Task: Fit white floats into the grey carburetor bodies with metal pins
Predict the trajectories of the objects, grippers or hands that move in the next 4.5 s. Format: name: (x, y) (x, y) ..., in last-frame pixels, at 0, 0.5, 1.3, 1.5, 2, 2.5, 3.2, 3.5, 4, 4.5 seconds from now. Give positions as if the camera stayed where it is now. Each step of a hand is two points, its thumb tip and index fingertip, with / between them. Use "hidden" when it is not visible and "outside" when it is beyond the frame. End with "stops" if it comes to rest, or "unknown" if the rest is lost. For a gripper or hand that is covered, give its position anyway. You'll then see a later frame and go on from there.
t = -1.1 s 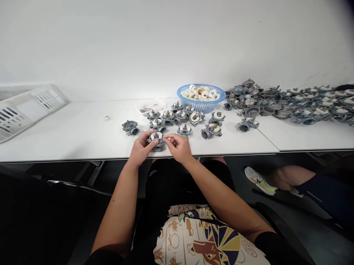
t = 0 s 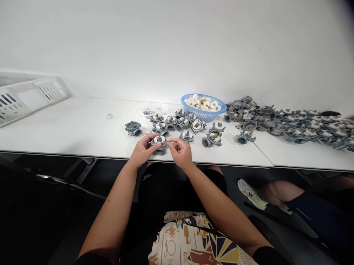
right hand: (168, 142)/(166, 143) (167, 143)/(165, 144) (166, 144)/(165, 145) (165, 144)/(164, 144) (164, 143)/(164, 144) (165, 144)/(162, 142) (164, 145)/(161, 143) (163, 147)/(167, 139) (155, 155)/(166, 136) (153, 159)/(160, 141)

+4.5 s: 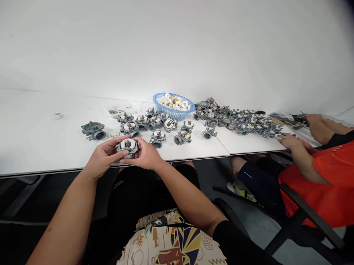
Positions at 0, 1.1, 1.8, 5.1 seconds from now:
grey carburetor body with white float: (128, 148) (139, 160) (244, 140) (238, 137)
left hand: (129, 152)/(129, 137) (94, 137)/(124, 138) (108, 142)/(123, 143) unknown
right hand: (120, 164)/(129, 142) (135, 178)/(137, 156) (237, 144)/(240, 138) (239, 134)/(240, 134)

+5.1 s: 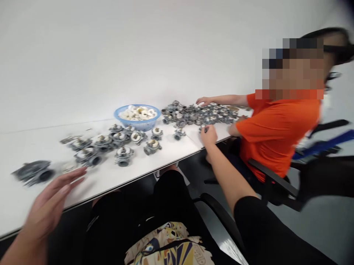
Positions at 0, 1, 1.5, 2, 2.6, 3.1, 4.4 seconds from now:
grey carburetor body: (34, 172) (34, 172) (34, 172) (34, 172) (34, 172) (32, 171) (50, 175)

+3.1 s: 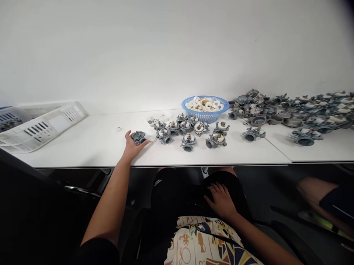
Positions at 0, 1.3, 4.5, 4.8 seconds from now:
grey carburetor body: (138, 138) (146, 143) stops
white plastic float: (151, 138) (151, 138) (191, 105) (176, 116)
left hand: (148, 142)/(133, 131) (155, 119)/(155, 116) (131, 118)/(132, 118) (125, 127)/(123, 124)
right hand: (207, 195)/(208, 188) (205, 199)/(202, 192) (185, 97)/(185, 92) (168, 120)/(165, 106)

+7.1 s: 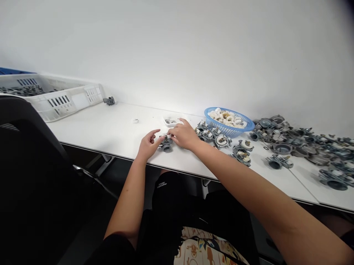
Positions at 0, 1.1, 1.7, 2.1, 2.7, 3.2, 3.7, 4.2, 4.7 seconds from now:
left hand: (164, 138)/(160, 131) (167, 143)/(163, 137) (168, 143)/(163, 136) (168, 142)/(163, 136) (152, 136)/(152, 138) (173, 151)/(168, 139) (172, 155)/(166, 144) (174, 158)/(167, 146) (168, 157)/(161, 145)
right hand: (171, 136)/(169, 136) (170, 144)/(169, 137) (171, 145)/(168, 137) (171, 146)/(169, 137) (170, 145)/(169, 138) (170, 150)/(167, 147) (167, 157)/(163, 152) (165, 157)/(165, 155) (169, 150)/(167, 151)

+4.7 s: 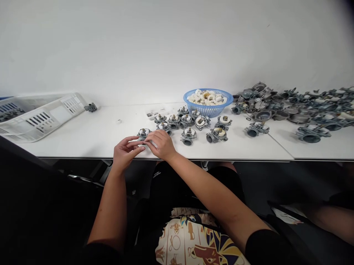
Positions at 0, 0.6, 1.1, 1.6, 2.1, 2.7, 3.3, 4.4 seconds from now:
thin metal pin: (144, 142) (149, 134) stops
left hand: (144, 148)/(138, 138) (149, 140)/(145, 127) (146, 137)/(144, 130) stops
right hand: (144, 141)/(144, 142) (150, 134)/(149, 135) stops

